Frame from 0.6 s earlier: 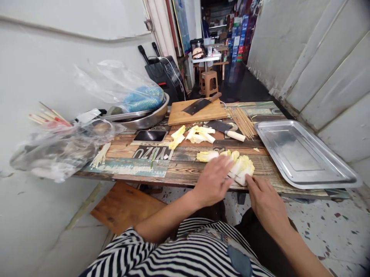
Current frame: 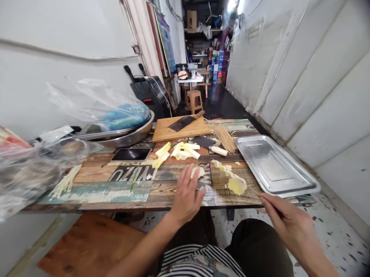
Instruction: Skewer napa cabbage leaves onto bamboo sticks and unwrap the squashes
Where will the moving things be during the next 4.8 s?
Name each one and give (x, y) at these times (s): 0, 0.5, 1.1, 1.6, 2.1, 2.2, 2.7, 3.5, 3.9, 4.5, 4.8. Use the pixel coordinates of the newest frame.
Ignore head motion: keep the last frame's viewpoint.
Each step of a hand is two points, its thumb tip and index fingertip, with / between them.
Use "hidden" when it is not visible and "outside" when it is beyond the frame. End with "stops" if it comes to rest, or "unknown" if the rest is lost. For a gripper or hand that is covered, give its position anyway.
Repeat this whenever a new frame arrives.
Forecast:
skewer of napa cabbage leaves: (230, 178) (268, 131) (257, 145) stops
bamboo stick: hidden hidden hidden hidden hidden (238, 138) (237, 157) (235, 211) (237, 212) (240, 213) (236, 231)
napa cabbage leaf: (198, 172) (198, 172) (198, 172) (198, 172) (195, 173) (198, 171) (210, 181) (208, 201) (218, 211) (221, 232) (211, 227)
left hand: (204, 190)/(202, 170) (203, 188)/(201, 177) (202, 189)/(201, 177) (196, 186)/(198, 176) (196, 178)/(195, 167) (201, 175)/(198, 166) (219, 180)/(217, 177) (218, 198)/(219, 199) (226, 210)/(227, 213) (229, 222)/(226, 221) (218, 216)/(219, 219)
right hand: (263, 201)/(257, 196) (282, 155)/(281, 156) (236, 148)/(237, 150) (227, 143)/(229, 142) unknown

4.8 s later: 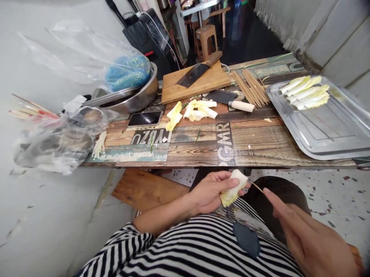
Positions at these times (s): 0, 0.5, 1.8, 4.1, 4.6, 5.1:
bamboo stick: (263, 192) (262, 196) (260, 200) hidden hidden hidden
napa cabbage leaf: (234, 188) (234, 191) (237, 198) hidden hidden hidden
napa cabbage leaf: hidden hidden hidden hidden (186, 87) (223, 147)
left hand: (243, 179)/(243, 180) (241, 179)/(247, 188) (245, 190)/(251, 198) (214, 106)/(218, 106) (191, 85)/(185, 85) (227, 133)/(230, 134)
right hand: (284, 217)/(265, 191) (279, 220)/(265, 196) (273, 218)/(259, 198) unknown

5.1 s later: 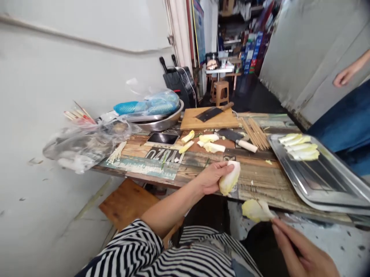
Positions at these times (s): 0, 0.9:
napa cabbage leaf: (230, 178) (232, 194)
left hand: (235, 166)/(236, 168) (239, 186)/(241, 188)

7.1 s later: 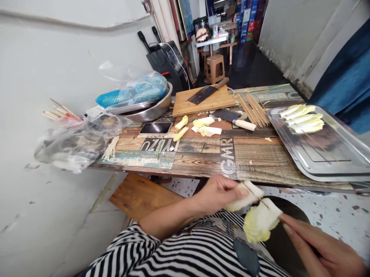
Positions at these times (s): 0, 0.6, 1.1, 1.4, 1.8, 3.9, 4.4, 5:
bamboo stick: (265, 204) (266, 202) (265, 191) (264, 192) (265, 193) hidden hidden (262, 200)
napa cabbage leaf: (261, 221) (261, 221) (266, 211) (265, 207) (265, 204) hidden hidden (259, 216)
napa cabbage leaf: (244, 196) (244, 200) (228, 181) (226, 183) (226, 183) (231, 186) (233, 188) (243, 198)
left hand: (252, 192)/(254, 200) (254, 194)/(253, 196) (235, 173)/(237, 176) (236, 175)/(235, 174) (236, 176)/(237, 174) (240, 181)/(241, 185) (241, 182)/(245, 189) (249, 193)/(249, 199)
right hand: (288, 233)/(276, 215) (288, 226)/(274, 213) (293, 223)/(281, 208) (290, 221)/(280, 207) (289, 221)/(279, 208) unknown

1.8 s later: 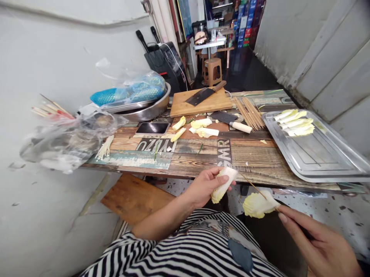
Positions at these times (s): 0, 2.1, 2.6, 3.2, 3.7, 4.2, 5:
bamboo stick: (260, 193) hidden hidden (257, 200) (250, 184) (253, 184) (258, 186)
napa cabbage leaf: (260, 204) hidden hidden (254, 215) (246, 201) (250, 201) (256, 201)
napa cabbage leaf: (223, 184) (228, 187) (230, 189) (239, 198) (234, 183) (239, 183) (246, 182)
napa cabbage leaf: (208, 132) (208, 132) (208, 132) (208, 132) (208, 132) (211, 131) (226, 175)
left hand: (233, 177)/(233, 174) (237, 181)/(237, 185) (238, 182)/(241, 189) (246, 193)/(245, 199) (239, 207)/(237, 198) (211, 133)/(218, 128) (233, 167)/(236, 167)

